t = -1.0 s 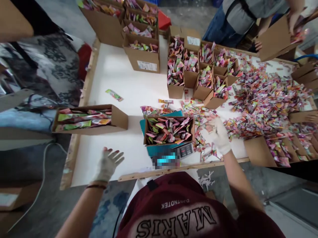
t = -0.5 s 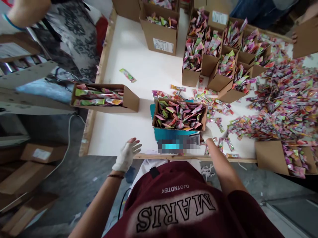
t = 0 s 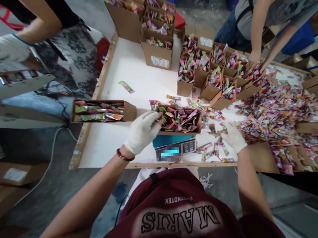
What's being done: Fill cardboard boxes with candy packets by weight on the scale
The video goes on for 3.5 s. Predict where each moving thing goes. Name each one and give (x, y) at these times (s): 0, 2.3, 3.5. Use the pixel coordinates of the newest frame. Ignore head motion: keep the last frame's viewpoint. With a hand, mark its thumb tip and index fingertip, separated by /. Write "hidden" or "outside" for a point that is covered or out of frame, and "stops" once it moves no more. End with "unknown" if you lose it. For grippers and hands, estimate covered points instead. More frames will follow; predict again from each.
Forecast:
open cardboard box of candy: (272, 159) (272, 159) (248, 152)
left hand: (162, 121)/(162, 117) (146, 129)/(145, 125) (156, 123)/(153, 127)
right hand: (220, 132)/(218, 127) (208, 139)/(210, 135) (257, 151)/(266, 150)

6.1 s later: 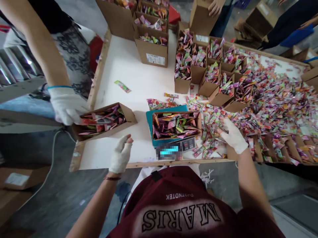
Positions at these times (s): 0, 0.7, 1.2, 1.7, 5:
left hand: (132, 138)/(132, 133) (151, 138)/(145, 123) unknown
right hand: (215, 128)/(215, 119) (189, 126)/(182, 124) (237, 135)/(239, 127) (185, 126)/(188, 125) (209, 133)/(211, 127)

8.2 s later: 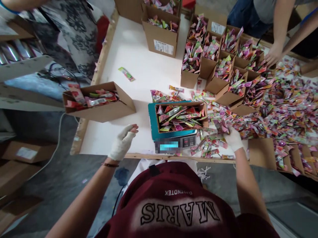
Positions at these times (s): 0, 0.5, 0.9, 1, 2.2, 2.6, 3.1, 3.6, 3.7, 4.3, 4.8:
handful of candy packets: (222, 127) (184, 124) (182, 121) (182, 121) hidden hidden hidden hidden hidden hidden hidden
bunch of pink candy packets: hidden hidden (221, 121) (232, 125) hidden hidden hidden hidden hidden hidden hidden
bunch of pink candy packets: hidden hidden hidden hidden (187, 109) (214, 111) (229, 134) hidden hidden hidden hidden
left hand: (136, 129)/(137, 126) (135, 135)/(136, 130) (134, 137)/(135, 132) (136, 132)/(136, 127) (183, 106)/(185, 97) (191, 97)/(189, 101) (201, 99)/(199, 104) (220, 111)/(223, 106) (224, 116)/(230, 101) (164, 116)/(154, 102) (161, 112)/(154, 99)
right hand: (223, 132)/(223, 130) (196, 120)/(186, 113) (220, 125)/(214, 111) (233, 131)/(229, 120) (185, 123)/(180, 115) (217, 122)/(213, 114) (236, 140)/(232, 131) (229, 137)/(228, 134) (225, 138)/(224, 136) (185, 124)/(185, 119) (197, 117)/(195, 121)

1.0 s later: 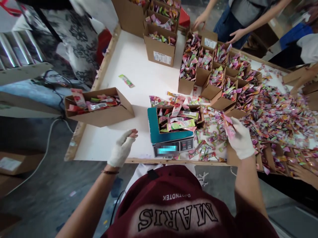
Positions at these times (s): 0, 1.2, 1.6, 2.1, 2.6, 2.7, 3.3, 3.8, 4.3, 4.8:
bunch of pink candy packets: hidden (185, 113) (209, 113) (224, 135) hidden hidden hidden hidden hidden hidden
bunch of red and pink candy packets: hidden hidden hidden hidden hidden hidden hidden (190, 118) (205, 117) (189, 120)
left hand: (137, 135)/(136, 131) (181, 109)/(183, 101) (189, 100)/(187, 104) (198, 101)/(196, 105) (213, 110)/(216, 106) (218, 115)/(222, 103) (164, 118)/(155, 106) (162, 114)/(154, 103) (186, 123)/(184, 107) (180, 118)/(181, 120)
right hand: (227, 131)/(223, 122) (184, 125)/(178, 118) (212, 123)/(209, 116) (231, 140)/(227, 132) (224, 138)/(223, 135) (220, 140)/(220, 138) (183, 126)/(183, 121) (194, 119)/(193, 122) (215, 124)/(212, 123) (199, 120)/(194, 117)

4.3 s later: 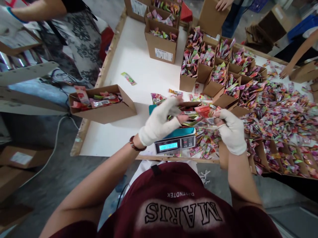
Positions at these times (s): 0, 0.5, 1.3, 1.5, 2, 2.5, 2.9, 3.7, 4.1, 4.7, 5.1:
open cardboard box of candy: (182, 115) (182, 115) (182, 115) (181, 114) (109, 144) (96, 120) (97, 109) (101, 90) stops
open cardboard box of candy: (241, 156) (241, 156) (241, 156) (241, 156) (236, 157) (234, 149) (183, 119) stops
bunch of red and pink candy packets: (205, 112) (189, 115) (188, 115) (188, 115) hidden hidden hidden hidden hidden hidden hidden
handful of candy packets: hidden hidden hidden hidden hidden hidden hidden hidden (213, 127) (172, 122) (214, 105)
left hand: (186, 118)/(184, 102) (178, 113)/(180, 115) (162, 111)/(157, 104) (167, 116)/(162, 106) (85, 141)/(90, 137) unknown
right hand: (216, 120)/(212, 119) (198, 116)/(194, 113) (221, 133)/(222, 131) (214, 126)/(216, 117) (233, 148)/(238, 147) (236, 154)/(237, 150) (184, 130)/(181, 130) unknown

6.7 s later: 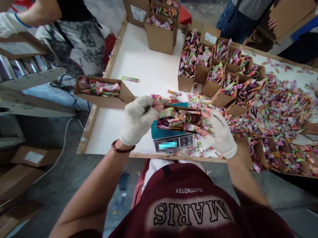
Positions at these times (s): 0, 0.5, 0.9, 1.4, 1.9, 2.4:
bunch of pink candy packets: hidden hidden (199, 128) (202, 123) (195, 115) (223, 134)
left hand: (161, 108)/(161, 109) (166, 118)/(167, 117) (185, 141)/(188, 117) (191, 130)/(193, 109) (169, 121)/(169, 122) (183, 119)/(180, 110)
right hand: (197, 132)/(197, 113) (222, 137)/(219, 124) (202, 131)/(196, 129) (211, 128)/(210, 125) (201, 124)/(201, 113) (229, 138)/(230, 129)

